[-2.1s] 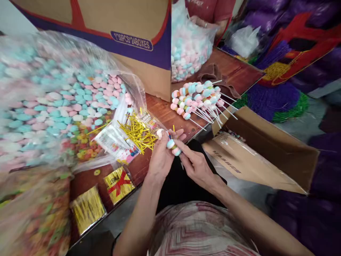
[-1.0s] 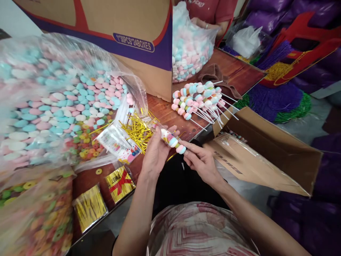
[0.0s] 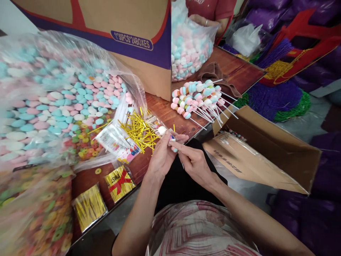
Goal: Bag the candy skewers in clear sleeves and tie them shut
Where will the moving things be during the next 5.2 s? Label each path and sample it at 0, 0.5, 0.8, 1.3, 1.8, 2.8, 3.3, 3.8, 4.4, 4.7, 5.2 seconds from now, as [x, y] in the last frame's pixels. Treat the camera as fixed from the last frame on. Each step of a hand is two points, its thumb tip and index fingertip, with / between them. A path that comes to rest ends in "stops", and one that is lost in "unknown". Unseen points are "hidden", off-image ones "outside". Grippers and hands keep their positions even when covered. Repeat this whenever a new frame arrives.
pastel candy skewer: [170, 140] [168, 141] [167, 142] [166, 136] [165, 140] [165, 140] [168, 134] [168, 132] [168, 133] [163, 136] [163, 133]
clear printed candy sleeve: [163, 132] [160, 132] [159, 133] [160, 127] [158, 135] [158, 132] [162, 128] [161, 125] [160, 128] [157, 130] [158, 125]
left hand: [170, 129]/[177, 133] [167, 129]/[172, 132] [171, 130]/[174, 134] [177, 134]/[181, 137] [158, 125]/[164, 130] [166, 130]/[172, 134] [164, 133]/[165, 136] [169, 136]/[168, 140] [171, 140]/[169, 145] [158, 128]/[164, 133] [168, 131]/[173, 135]
right hand: [182, 152]/[168, 142] [180, 155]/[167, 143] [182, 151]/[170, 141] [178, 151]/[171, 150] [180, 152]/[175, 153] [176, 154]/[167, 145] [180, 144]/[173, 136] [180, 146]/[173, 134] [182, 145]/[173, 135] [176, 148]/[171, 140] [173, 150]/[168, 147]

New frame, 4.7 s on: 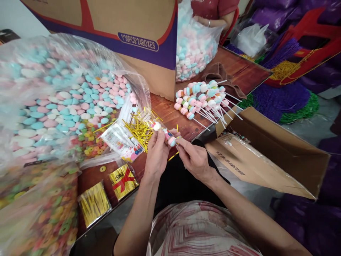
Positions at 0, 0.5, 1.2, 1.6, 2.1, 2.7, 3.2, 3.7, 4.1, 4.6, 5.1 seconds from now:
pastel candy skewer: [166, 135] [167, 133] [162, 138] [162, 138] [162, 135] [160, 134] [161, 130] [162, 129] [162, 131] [163, 132] [166, 133]
clear printed candy sleeve: [160, 129] [162, 124] [157, 133] [155, 132] [156, 131] [154, 128] [155, 124] [158, 124] stops
left hand: [162, 127]/[168, 133] [172, 131]/[176, 134] [160, 123]/[164, 129] [162, 123]/[166, 131] [170, 129]/[172, 134] [153, 127]/[160, 128] [166, 132]/[168, 130] [165, 138]/[165, 134] [165, 139]/[169, 133] [159, 133]/[156, 133] [164, 125]/[166, 126]
right hand: [179, 147]/[174, 139] [176, 150]/[171, 147] [176, 150]/[170, 147] [176, 152]/[169, 148] [172, 150]/[166, 145] [173, 150]/[167, 140] [174, 149]/[168, 139] [174, 147]/[168, 139] [174, 147]/[168, 143] [174, 148]/[168, 143] [176, 151]/[173, 152]

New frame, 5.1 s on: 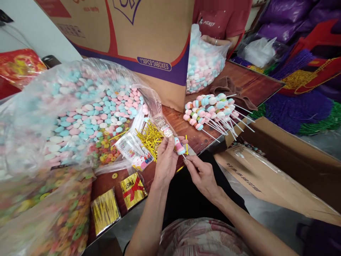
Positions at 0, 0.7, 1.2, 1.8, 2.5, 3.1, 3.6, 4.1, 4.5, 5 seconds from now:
pastel candy skewer: [176, 144] [180, 138] [180, 134] [180, 136] [177, 137] [178, 136] [175, 140] [176, 140] [175, 142] [178, 138]
clear printed candy sleeve: [170, 136] [177, 130] [177, 129] [177, 130] [175, 132] [175, 133] [172, 138] [173, 137] [172, 140] [175, 135]
left hand: [175, 136]/[177, 137] [186, 141]/[188, 142] [179, 145]/[179, 140] [178, 144]/[181, 141] [176, 144]/[177, 142] [175, 146]/[177, 143] [179, 154]/[180, 157] [180, 154]/[180, 158] [179, 155]/[179, 159] [180, 152]/[178, 152]
right hand: [186, 161]/[183, 162] [186, 150]/[182, 155] [188, 149]/[184, 153] [188, 151]/[184, 153] [185, 154]/[181, 153] [185, 153]/[181, 153] [186, 152]/[181, 154] [186, 151]/[183, 154] [185, 152]/[185, 158] [185, 147]/[187, 153]

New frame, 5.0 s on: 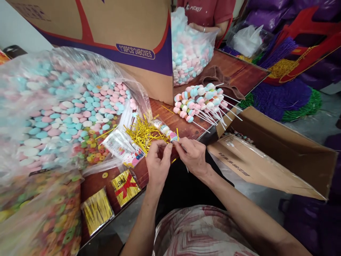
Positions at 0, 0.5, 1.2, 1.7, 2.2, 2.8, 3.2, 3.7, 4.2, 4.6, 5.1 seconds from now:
pastel candy skewer: [167, 132] [167, 133] [164, 134] [165, 130] [170, 131] [165, 131] [166, 134] [158, 134] [158, 135] [150, 136] [149, 136]
clear printed candy sleeve: [165, 129] [164, 129] [161, 131] [164, 127] [170, 129] [163, 129] [165, 131] [155, 131] [156, 133] [149, 135] [147, 134]
left hand: [171, 145]/[169, 146] [170, 144]/[172, 140] [173, 149]/[175, 151] [173, 142]/[171, 140] [171, 142]/[174, 150] [170, 144]/[165, 136] [168, 145]/[170, 146] [162, 151]/[162, 150] [169, 145]/[168, 142] [160, 141]/[166, 138] [162, 144]/[167, 145]
right hand: [175, 141]/[178, 146] [174, 144]/[174, 146] [175, 147]/[175, 154] [175, 147]/[174, 150] [175, 151]/[177, 159] [174, 147]/[175, 155] [170, 153]/[172, 158] [172, 151]/[174, 158] [170, 152]/[173, 161] [166, 152]/[170, 158] [161, 154]/[165, 159]

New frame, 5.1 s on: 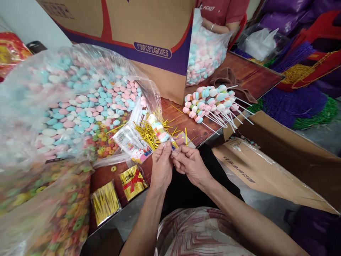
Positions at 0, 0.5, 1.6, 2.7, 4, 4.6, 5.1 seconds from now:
pastel candy skewer: [161, 132] [148, 141] [178, 131] [187, 128] [203, 133] [289, 137] hidden
clear printed candy sleeve: [159, 130] [145, 138] [178, 127] [188, 125] [203, 130] [289, 135] hidden
gold twist tie: [173, 143] [159, 154] [176, 144] [182, 143] [204, 145] hidden hidden
clear printed candy sleeve: hidden hidden hidden hidden hidden [135, 140] [138, 148]
left hand: [174, 141]/[177, 143] [158, 155]/[157, 161] [178, 143]/[173, 143] [185, 142]/[183, 139] [210, 141]/[210, 146] [148, 141]/[143, 136] [139, 141]/[138, 143]
right hand: [172, 151]/[175, 156] [161, 160]/[165, 176] [179, 141]/[181, 147] [184, 141]/[186, 143] [221, 143]/[213, 152] [268, 129]/[262, 129] [179, 150]/[176, 152]

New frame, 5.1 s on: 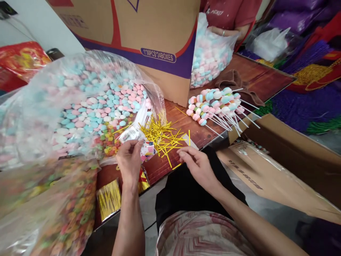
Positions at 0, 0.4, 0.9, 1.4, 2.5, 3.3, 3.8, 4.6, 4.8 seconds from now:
clear printed candy sleeve: [142, 149] [179, 140] [182, 138] [178, 133] [164, 129] [167, 136] [170, 136] [173, 134] [173, 133]
pastel candy skewer: hidden hidden hidden hidden [195, 132] [189, 142] [188, 143] [184, 143] [183, 142]
left hand: [143, 141]/[142, 144] [177, 139]/[179, 151] [183, 132]/[179, 132] [172, 129]/[169, 132] [157, 127]/[160, 129] [168, 131]/[169, 135] [171, 130]/[173, 132] [178, 134]/[184, 136] [181, 135]/[185, 137]
right hand: [181, 151]/[178, 154] [182, 136]/[187, 144] [191, 133]/[193, 146] [195, 127]/[199, 142] [218, 142]/[215, 142] [209, 148]/[203, 150] [207, 150]/[201, 154] [197, 153]/[193, 158] [197, 153]/[190, 157]

